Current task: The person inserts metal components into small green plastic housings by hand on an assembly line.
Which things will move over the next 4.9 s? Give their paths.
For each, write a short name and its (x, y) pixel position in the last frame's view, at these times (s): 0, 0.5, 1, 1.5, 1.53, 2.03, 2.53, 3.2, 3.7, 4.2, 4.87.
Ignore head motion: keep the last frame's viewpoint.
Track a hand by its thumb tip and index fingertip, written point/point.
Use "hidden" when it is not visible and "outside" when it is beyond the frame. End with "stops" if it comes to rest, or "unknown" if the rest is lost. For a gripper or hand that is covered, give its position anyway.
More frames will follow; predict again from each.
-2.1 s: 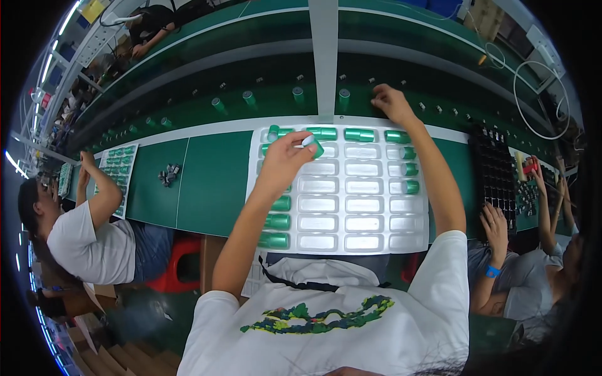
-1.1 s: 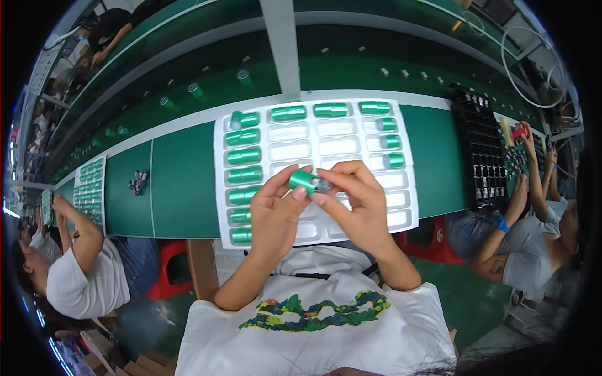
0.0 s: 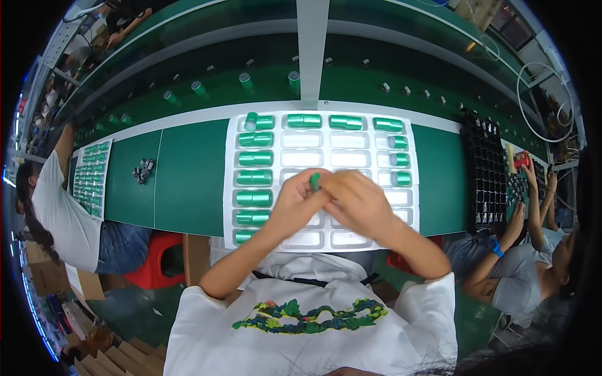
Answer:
green plastic housing: (315, 181) (210, 91) stops
green plastic housing: (295, 121) (293, 127) (290, 133) (305, 187) (305, 189) (310, 190) (309, 192) (314, 195) (320, 170) hidden hidden
green plastic housing: (311, 121) (311, 121) (311, 121) (311, 121) (311, 121) (311, 121) (311, 121) (311, 121) (311, 121) (317, 112) (325, 101)
small grey metal component: hidden hidden (385, 74) (338, 196) (334, 198) (317, 200) (321, 198) hidden hidden hidden hidden
left hand: (331, 189)/(331, 172) (302, 130)/(308, 113) (290, 124)/(295, 115) (293, 177)/(310, 172) (294, 178)/(310, 172) (303, 186)/(313, 179) (303, 187)/(315, 181) (347, 204)/(342, 179) (345, 172)/(336, 158) (343, 145)/(341, 122) (318, 113)/(316, 106)
right hand: (330, 193)/(327, 175) (357, 89)/(358, 62) (387, 75)/(386, 70) (334, 206)/(340, 183) (332, 209)/(337, 188) (320, 209)/(323, 190) (325, 208)/(321, 186) (344, 201)/(341, 187) (338, 166)/(336, 148) (348, 61)/(350, 53) (346, 82)/(345, 74)

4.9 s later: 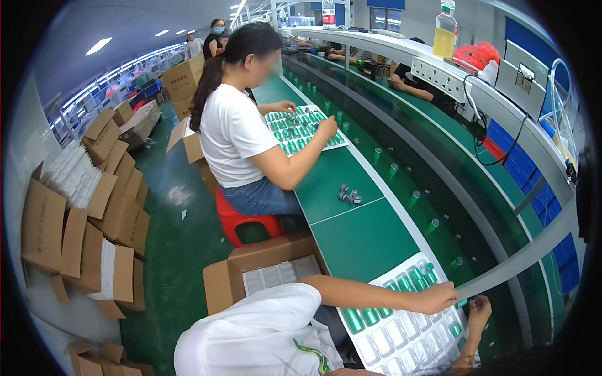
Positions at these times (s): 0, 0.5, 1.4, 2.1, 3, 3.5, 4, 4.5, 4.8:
green plastic housing: hidden (411, 303) (409, 336) (402, 341) (415, 328) (474, 304) stops
green plastic housing: (427, 269) (427, 269) (427, 269) (427, 269) (427, 269) (427, 265) (433, 291) (431, 318) (433, 328)
small grey metal component: (478, 303) (468, 353) (424, 345) (410, 345) hidden hidden hidden hidden hidden
small grey metal component: hidden hidden hidden hidden hidden hidden (489, 312) (437, 342) (428, 338)
left hand: (451, 304)/(454, 300) (409, 297)/(419, 296) (415, 324)/(412, 335) (410, 329)/(407, 341) (415, 340)/(412, 337) (425, 271)/(426, 258) (428, 285)/(436, 281) (425, 312)/(433, 312) (427, 322)/(431, 322)
right hand: (473, 302)/(478, 298) (470, 356)/(471, 342) (419, 348)/(432, 337) (401, 351)/(414, 346) (412, 341)/(424, 338) (471, 318)/(480, 319) (485, 314)/(491, 311) (428, 348)/(446, 340) (420, 346)/(436, 339)

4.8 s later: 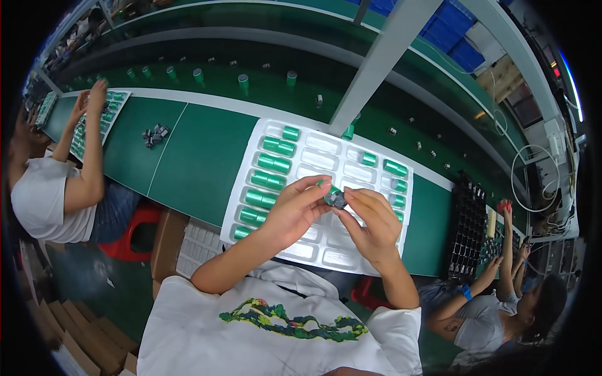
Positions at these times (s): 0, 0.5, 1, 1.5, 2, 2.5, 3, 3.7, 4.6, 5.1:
green plastic housing: (328, 193) (328, 190) (399, 137) (394, 135) (383, 129) stops
green plastic housing: (271, 144) (271, 144) (273, 146) (275, 147) (292, 162) (320, 191) (333, 194) (401, 141) (405, 141) (409, 141)
green plastic housing: (291, 133) (291, 133) (291, 133) (291, 133) (291, 133) (291, 133) (291, 133) (291, 133) (301, 145) (331, 182)
small grey metal component: hidden hidden hidden hidden (368, 171) (330, 200) (335, 205) hidden hidden hidden
small grey metal component: hidden hidden hidden hidden hidden hidden hidden hidden (411, 139) (344, 188)
left hand: (322, 184)/(329, 177) (336, 206)/(340, 192) (284, 154)/(280, 132) (279, 153)/(282, 138) (286, 155)/(298, 146) (310, 188)/(313, 177) (328, 198)/(333, 182) (308, 164)/(303, 136) (296, 145)/(303, 136) (322, 181)/(331, 164)
right hand: (340, 212)/(348, 196) (333, 214)/(338, 191) (393, 139)/(400, 130) (375, 115)/(376, 108) (379, 161)/(361, 157) (328, 213)/(342, 194) (334, 208)/(345, 197) (393, 145)/(400, 135) (415, 138)/(408, 124) (344, 202)/(357, 183)

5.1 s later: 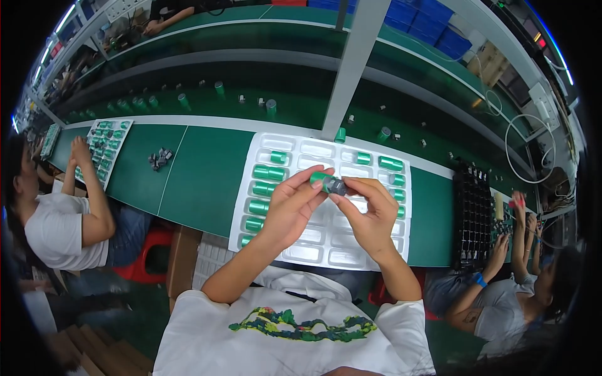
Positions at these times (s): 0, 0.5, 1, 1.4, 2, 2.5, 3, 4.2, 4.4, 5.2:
green plastic housing: (321, 181) (324, 185) (401, 137) (394, 136) (369, 132) stops
green plastic housing: (278, 157) (278, 157) (279, 156) (279, 155) (317, 179) (320, 195) (322, 196) (343, 138) (347, 127) (347, 127)
green plastic housing: (277, 174) (277, 174) (277, 174) (277, 174) (277, 174) (277, 174) (277, 174) (279, 166) (288, 172) (316, 206)
small grey metal component: hidden hidden hidden (382, 129) (352, 184) (349, 194) (336, 204) hidden hidden hidden
small grey metal component: hidden hidden hidden hidden hidden hidden hidden (380, 119) (395, 119) (329, 212)
left hand: (314, 182)/(322, 166) (334, 195)/(337, 179) (290, 161)/(293, 142) (282, 158)/(279, 151) (310, 166)/(327, 168) (320, 189)/(329, 185) (338, 203)/(341, 188) (280, 177)/(277, 165) (287, 175)/(294, 161) (317, 184)/(310, 207)
right hand: (337, 199)/(346, 180) (331, 207)/(336, 188) (397, 141)/(401, 132) (381, 133)/(382, 124) (362, 176)/(345, 170) (346, 206)/(346, 180) (337, 215)/(340, 192) (379, 123)/(379, 116) (396, 118)/(392, 108) (330, 224)/(333, 204)

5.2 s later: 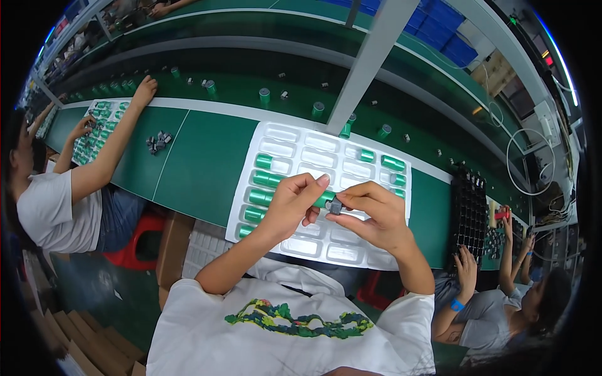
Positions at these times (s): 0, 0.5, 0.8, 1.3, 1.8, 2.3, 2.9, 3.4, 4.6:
green plastic housing: (324, 199) (324, 197) (324, 198) (327, 190) (368, 148) (368, 140) (369, 125) stops
green plastic housing: (263, 161) (263, 161) (263, 161) (263, 161) (263, 161) (268, 157) (284, 160) (302, 183) (320, 176)
small grey metal component: hidden hidden hidden hidden hidden hidden (406, 135) (349, 186) (330, 181)
left hand: (324, 177)/(315, 200) (324, 175)/(319, 197) (327, 176)/(321, 199) (342, 202)/(334, 207) (311, 188)/(301, 166) (271, 164)/(269, 151) (275, 163)/(291, 149) (295, 183)/(308, 170) (324, 199)/(318, 177)
right hand: (335, 219)/(341, 198) (341, 215)/(346, 195) (338, 216)/(343, 195) (337, 214)/(344, 195) (365, 163)/(370, 147) (384, 128)/(392, 120) (414, 135)/(405, 118) (348, 198)/(352, 170) (333, 188)/(335, 166)

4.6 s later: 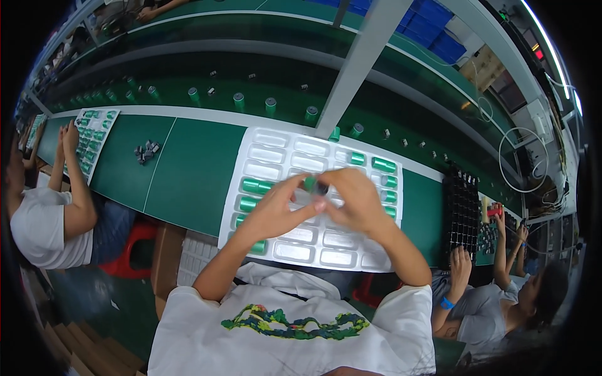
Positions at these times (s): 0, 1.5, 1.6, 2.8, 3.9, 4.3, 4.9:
green plastic housing: (311, 184) (322, 120) stops
green plastic housing: (266, 188) (312, 198) (315, 198) (356, 142) (348, 126) (348, 126) hidden
green plastic housing: (250, 184) (250, 184) (250, 184) hidden (282, 186) (299, 184) (301, 200)
small grey metal component: hidden hidden hidden hidden (377, 120) (357, 168) (337, 194)
left hand: (316, 206)/(309, 183) (300, 194)/(306, 180) (302, 196)/(307, 182) (278, 196)/(271, 169) (281, 189)/(286, 173) (287, 182)/(297, 169) (298, 199)/(308, 180)
right hand: (325, 195)/(326, 172) (362, 189)/(360, 164) (348, 200)/(347, 173) (356, 145)/(362, 129) (371, 121)/(375, 114) (361, 171)/(354, 152) (346, 188)/(329, 177)

